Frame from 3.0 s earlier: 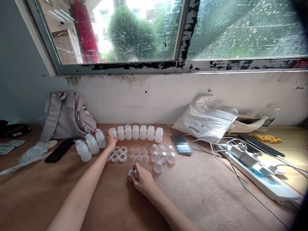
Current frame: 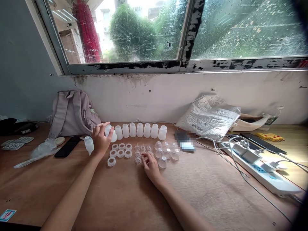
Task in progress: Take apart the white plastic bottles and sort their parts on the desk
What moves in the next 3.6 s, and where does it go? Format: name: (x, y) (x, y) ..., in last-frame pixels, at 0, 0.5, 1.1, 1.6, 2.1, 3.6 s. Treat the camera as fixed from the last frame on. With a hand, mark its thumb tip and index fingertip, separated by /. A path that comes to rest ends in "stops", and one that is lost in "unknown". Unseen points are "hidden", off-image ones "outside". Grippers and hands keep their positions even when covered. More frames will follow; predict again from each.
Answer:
white plastic bottle body: (112, 135) (134, 169) (140, 176) (144, 177) (142, 176) (137, 179)
white screw ring: (108, 130) (130, 155) (141, 162) (148, 161) (144, 161) (144, 162)
clear dome cap: (107, 127) (128, 149) (143, 157) (154, 151) (172, 163) (170, 160)
left hand: (113, 129)/(110, 124) (124, 147)/(125, 144) (147, 168)/(139, 151) (148, 177)/(152, 174) (146, 172)/(149, 168) (139, 164)/(148, 167)
right hand: (143, 157)/(141, 156) (137, 163)/(133, 162) (143, 157)/(145, 157) (160, 145)/(160, 153) (168, 162)/(173, 161) (147, 151)/(148, 156)

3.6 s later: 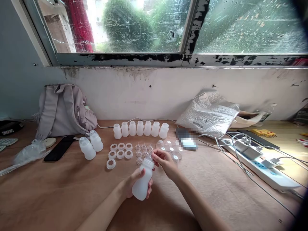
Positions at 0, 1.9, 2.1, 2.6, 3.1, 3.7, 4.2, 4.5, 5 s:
white plastic bottle body: (142, 184) (110, 135) stops
white screw ring: (148, 165) (146, 165) (143, 171) (141, 173) (140, 170) (131, 168) (122, 164) stops
clear silicone nipple: (151, 158) (149, 161) (147, 167) (144, 169) (141, 168) (145, 162) (147, 160) stops
left hand: (144, 168)/(153, 170) (113, 136)/(108, 129) (112, 136)/(107, 129) (113, 135)/(104, 126) (132, 173)/(140, 162) (133, 172)/(134, 164) (124, 167)/(124, 158) (122, 166)/(120, 155) (121, 158)/(122, 150)
right hand: (153, 153)/(153, 158) (150, 159)/(149, 161) (147, 167)/(145, 167) (142, 174)/(142, 168) (139, 173)/(141, 172) (144, 161)/(148, 160) (149, 162)/(147, 158) stops

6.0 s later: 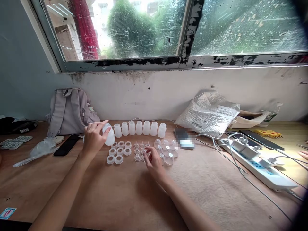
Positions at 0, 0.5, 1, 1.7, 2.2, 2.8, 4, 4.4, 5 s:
white plastic bottle body: (109, 136) (135, 161) (140, 165) (134, 179) (134, 172) (137, 176) (132, 174) (133, 174) (134, 166)
white screw ring: (107, 129) (126, 142) (144, 156) (146, 166) (140, 158) (143, 161) (141, 159) (143, 160) (149, 153)
clear silicone nipple: hidden hidden hidden (150, 162) (143, 152) (145, 156) (145, 154) (146, 155) (153, 150)
clear dome cap: (105, 126) (127, 140) (147, 152) (161, 142) (181, 159) (179, 161) stops
left hand: (109, 128)/(108, 121) (137, 158)/(140, 147) (145, 171)/(144, 160) (135, 175)/(149, 175) (136, 168)/(144, 162) (144, 177)/(145, 169) (135, 168)/(144, 168) (136, 164)/(145, 170) (134, 158)/(140, 159)
right hand: (146, 154)/(145, 149) (147, 152)/(143, 151) (143, 154)/(143, 148) (167, 137)/(161, 138) (178, 158)/(180, 152) (139, 159)/(144, 165) (145, 153)/(146, 157) (148, 150)/(149, 154) (155, 147)/(155, 145)

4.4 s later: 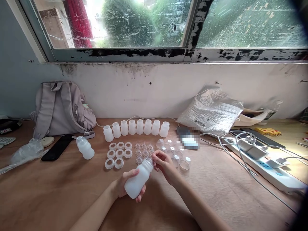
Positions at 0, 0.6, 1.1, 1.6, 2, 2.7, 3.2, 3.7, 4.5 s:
white plastic bottle body: (136, 183) (137, 174) (103, 143) (98, 141) stops
white screw ring: (147, 166) (156, 158) (150, 167) (149, 173) (145, 177) (140, 172) (139, 173) (135, 166) (128, 164)
clear silicone nipple: (151, 160) (159, 155) (153, 162) (152, 169) (147, 173) (144, 168) (142, 170) (149, 164) (154, 161)
left hand: (139, 171)/(150, 177) (138, 164)/(143, 164) (109, 143)/(101, 137) (104, 140)/(95, 134) (108, 140)/(93, 133) (143, 179)/(144, 163) (141, 176)/(142, 167) (138, 169)/(135, 162) (132, 166)/(126, 160)
right hand: (154, 155)/(154, 159) (162, 151)/(161, 148) (154, 159)/(153, 157) (149, 165)/(148, 165) (145, 175)/(142, 171) (142, 174)/(147, 172) (141, 174)/(148, 178) (148, 165)/(154, 169) (156, 164)/(153, 158)

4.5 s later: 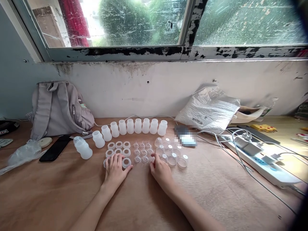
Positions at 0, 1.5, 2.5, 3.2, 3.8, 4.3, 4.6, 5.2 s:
white plastic bottle body: (85, 150) (86, 150) (144, 177) (134, 183) (135, 183) (137, 182) (137, 183) (139, 195)
white screw ring: (80, 143) hidden (153, 170) (144, 168) (145, 168) (144, 165) (144, 166) (150, 174)
clear silicone nipple: hidden hidden hidden (148, 163) (148, 163) (147, 160) (147, 162) (154, 169)
clear dome cap: (77, 140) (77, 140) (156, 166) (169, 146) (192, 148) (189, 151) stops
left hand: (130, 165)/(124, 159) (96, 147)/(85, 139) (148, 184)/(152, 171) (139, 171)/(148, 173) (140, 174)/(149, 170) (141, 170)/(147, 171) (145, 176)/(147, 173) (146, 184)/(152, 189)
right hand: (154, 162)/(151, 157) (151, 158)/(149, 152) (153, 158)/(158, 169) (176, 142)/(173, 144) (189, 146)/(191, 140) (178, 145)/(178, 144) (143, 167)/(145, 168) (145, 172)/(149, 174)

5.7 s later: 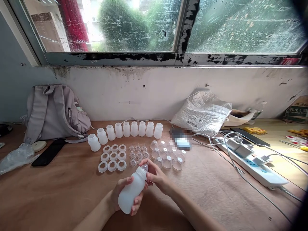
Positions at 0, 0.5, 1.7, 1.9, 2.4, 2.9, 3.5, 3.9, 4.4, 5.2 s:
white plastic bottle body: (131, 194) (133, 194) (132, 191) (132, 194) (85, 152) stops
white screw ring: (141, 173) (143, 173) (143, 170) (144, 167) (142, 172) (138, 180) (134, 179) (133, 179) (131, 183) (105, 162)
clear silicone nipple: (145, 168) (147, 167) (146, 165) (148, 162) (145, 167) (141, 176) (137, 177) (137, 178) (137, 180) (141, 174)
left hand: (132, 176)/(145, 189) (136, 177)/(149, 186) (136, 173)/(145, 181) (138, 180)/(145, 185) (89, 151)/(88, 147) (92, 151)/(80, 147) (137, 192)/(137, 173) (136, 187)/(137, 175) (134, 189)/(136, 178) (110, 160)/(108, 158)
right hand: (147, 174)/(142, 166) (148, 162)/(151, 167) (148, 163)/(148, 166) (151, 161)/(149, 161) (145, 168)/(145, 169) (139, 180)/(138, 176) (140, 177)/(137, 178) (141, 179)/(137, 180) (142, 184)/(136, 182) (145, 180)/(137, 172)

